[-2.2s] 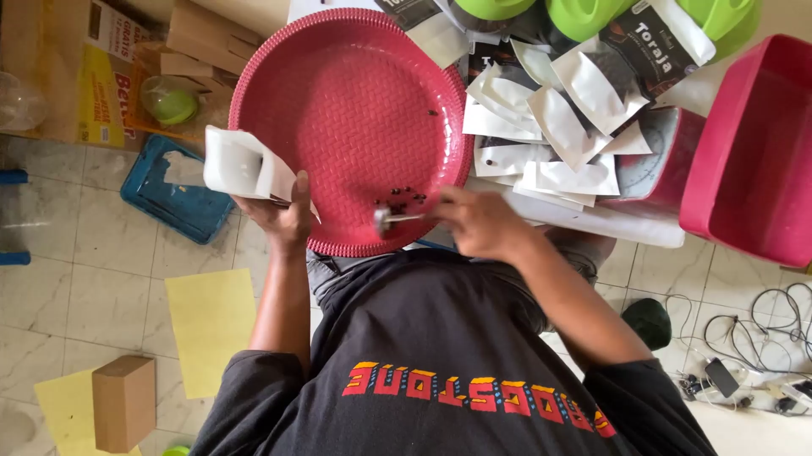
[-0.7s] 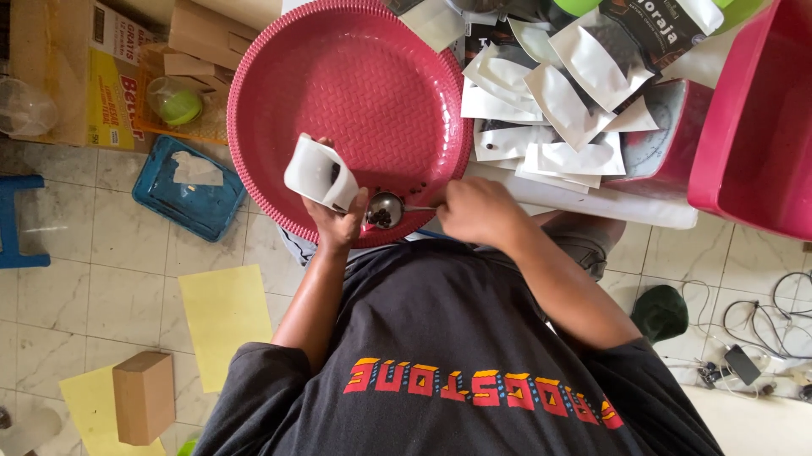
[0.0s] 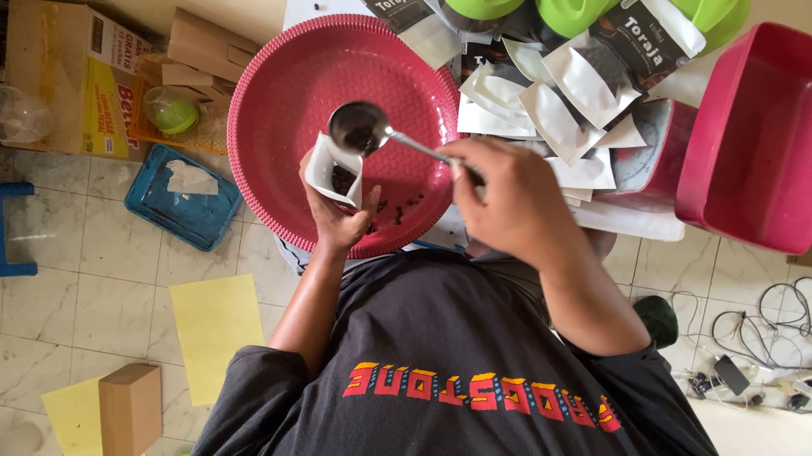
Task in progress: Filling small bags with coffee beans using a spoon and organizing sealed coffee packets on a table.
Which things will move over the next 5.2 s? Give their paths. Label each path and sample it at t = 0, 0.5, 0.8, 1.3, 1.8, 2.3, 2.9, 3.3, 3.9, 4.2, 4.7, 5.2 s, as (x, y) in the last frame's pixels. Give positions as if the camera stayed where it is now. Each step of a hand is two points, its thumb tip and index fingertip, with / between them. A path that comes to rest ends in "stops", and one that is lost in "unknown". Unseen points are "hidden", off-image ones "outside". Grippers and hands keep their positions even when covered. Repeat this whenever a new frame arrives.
black and white Toraja coffee pouch: (335, 175) (335, 165) (316, 159) (311, 159) (304, 158) (306, 156) stops
metal spoon: (400, 138) (393, 121) (419, 158) (392, 216) (398, 215) (409, 211) (409, 202) (397, 195) (399, 216) (431, 177) (423, 207) (427, 194)
left hand: (376, 187)/(318, 148) (377, 182)/(320, 141) (362, 176)/(312, 145) (355, 175)/(306, 148) (351, 174)/(303, 149) (354, 170)/(306, 145) stops
right hand: (459, 176)/(437, 159) (466, 157)/(452, 144) (463, 178)/(455, 169) (426, 222)/(413, 219) (432, 214)/(425, 212) (440, 216)/(439, 218) (440, 208)/(441, 211) (433, 209)/(426, 201) (434, 219)/(433, 217) (465, 189)/(457, 187) (456, 209)/(455, 209) (459, 201)/(454, 198)

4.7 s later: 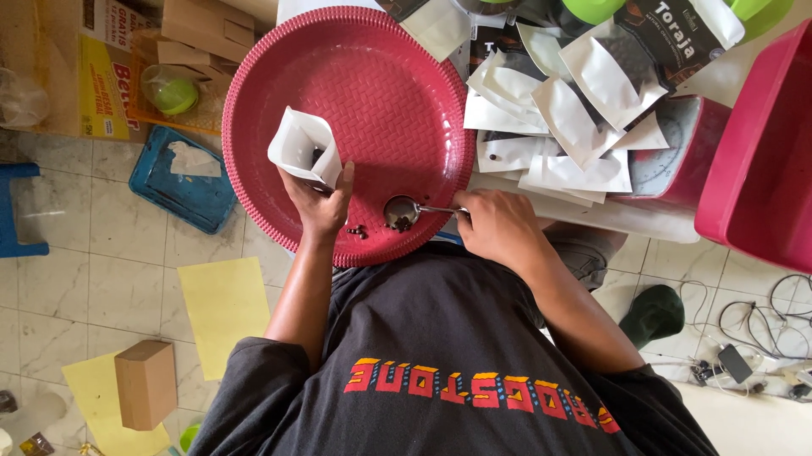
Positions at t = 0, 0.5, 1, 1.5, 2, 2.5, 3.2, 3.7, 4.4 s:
metal spoon: (425, 209) (429, 195) (428, 194) (430, 191) stops
right hand: (459, 213)/(459, 211) (463, 205)/(458, 200) (460, 199)/(460, 198) (464, 197)/(464, 199) stops

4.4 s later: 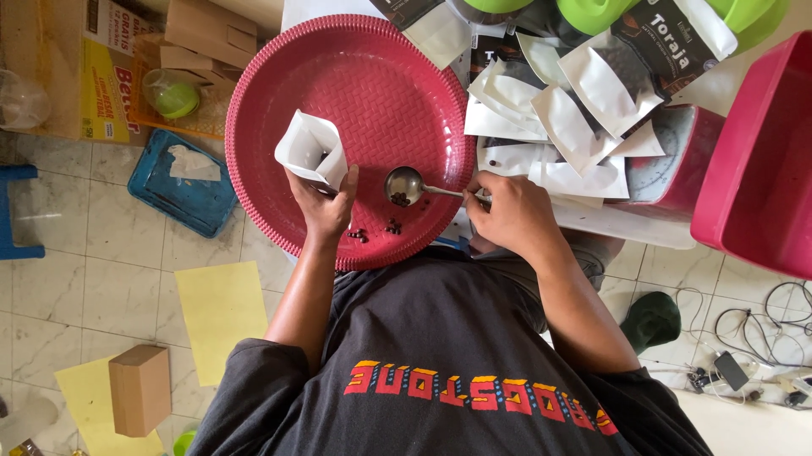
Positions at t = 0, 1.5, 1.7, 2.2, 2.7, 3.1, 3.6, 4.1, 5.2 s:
black and white Toraja coffee pouch: (312, 155) (313, 153) (313, 153) (311, 153) (311, 153) (311, 154) (317, 154) (330, 158) (339, 156)
metal spoon: (430, 190) (429, 190) (430, 190) (429, 187) (431, 187) (431, 181) (433, 177) (437, 167) (435, 167)
left hand: (358, 169)/(312, 141) (360, 168)/(315, 141) (360, 168)/(315, 139) (359, 169)/(313, 141) (357, 169)/(312, 143) (357, 170)/(312, 141) (361, 171)/(316, 142) (366, 176)/(323, 144) (374, 175)/(333, 141)
right hand: (466, 197)/(468, 199) (463, 199)/(469, 199) (464, 198)/(469, 199) (465, 196)/(468, 197) (467, 197)/(472, 197) (470, 194)/(473, 195) (472, 190)/(478, 192) (477, 184)/(481, 184) (475, 184)/(478, 184)

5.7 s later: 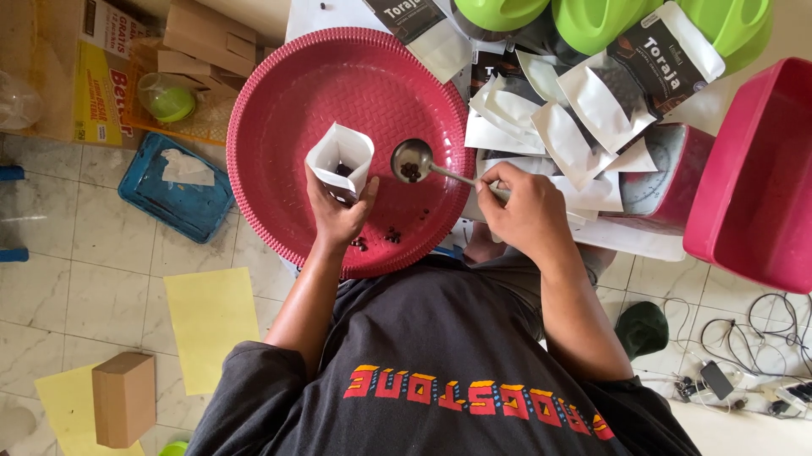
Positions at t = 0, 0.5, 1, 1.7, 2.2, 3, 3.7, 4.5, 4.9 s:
black and white Toraja coffee pouch: (341, 165) (366, 172) (298, 151) (245, 163) (251, 165) (250, 171) (353, 190) (280, 163) (274, 166)
metal spoon: (439, 170) (421, 144) (439, 137) (413, 242) (416, 220) (413, 234) (409, 192) (408, 242) (393, 251)
left hand: (376, 184)/(335, 150) (400, 185)/(354, 142) (352, 167)/(300, 137) (301, 167)/(244, 147) (307, 167)/(244, 151) (306, 175)/(252, 156) (393, 199)/(347, 152) (337, 181)/(279, 150) (331, 183)/(276, 156)
right hand: (478, 189)/(481, 190) (464, 169)/(463, 169) (486, 167)/(483, 160) (454, 234)/(437, 238) (450, 222)/(441, 222) (440, 231)/(444, 232) (482, 193)/(463, 181) (442, 239)/(437, 236) (420, 241)/(432, 246)

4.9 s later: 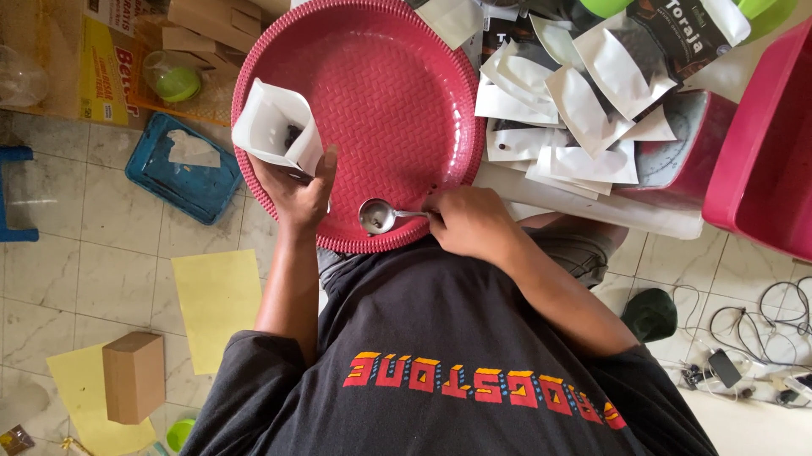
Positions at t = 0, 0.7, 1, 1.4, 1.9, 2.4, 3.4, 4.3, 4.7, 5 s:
black and white Toraja coffee pouch: (279, 132) (346, 146) (365, 149) (351, 139) (348, 138) (378, 142) (477, 188) (481, 191) (485, 195) (476, 192)
metal spoon: (401, 214) (459, 94) hidden (489, 152) (471, 171) (472, 137) stops
left hand: (337, 151)/(281, 122) (385, 169)/(339, 125) (402, 176)/(356, 118) (393, 168)/(350, 122) (391, 165)/(346, 123) (427, 179)/(385, 129) (482, 203)/(466, 171) (492, 180)/(483, 177) (494, 187)/(482, 180) (482, 179)/(462, 184)
right hand: (427, 213)/(439, 219) (522, 144)/(507, 131) (522, 139)/(503, 132) (498, 177)/(488, 169) (484, 181)/(472, 175) (463, 204)/(474, 147) (476, 218)/(468, 218) (503, 168)/(492, 175) (506, 175)/(503, 190) (507, 172)/(506, 178)

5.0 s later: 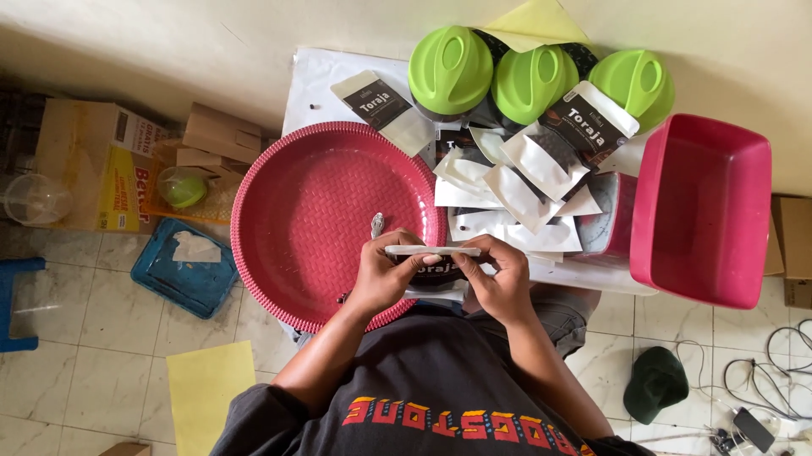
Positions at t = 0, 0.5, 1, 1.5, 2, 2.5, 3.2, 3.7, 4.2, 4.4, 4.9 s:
black and white Toraja coffee pouch: (434, 269) (431, 272) (432, 272) (434, 269) (443, 273) (439, 272) (432, 271) (435, 266) (375, 207) (302, 168) (294, 172)
left hand: (437, 257)/(421, 263) (441, 265)/(432, 265) (435, 265)/(421, 268) (418, 260)/(408, 264) (438, 267)/(429, 270) (421, 261)/(414, 268) (428, 266)/(406, 267) (411, 254)/(407, 257) (378, 237)/(368, 231) (317, 196)/(303, 192) (301, 192)/(251, 188)
right hand: (456, 250)/(458, 255) (441, 260)/(446, 260) (447, 252)/(449, 263) (461, 248)/(467, 259) (440, 257)/(446, 266) (447, 253)/(459, 260) (447, 259)/(461, 264) (478, 244)/(476, 266) (517, 223)/(499, 202) (507, 228)/(490, 218) (553, 214)/(572, 194)

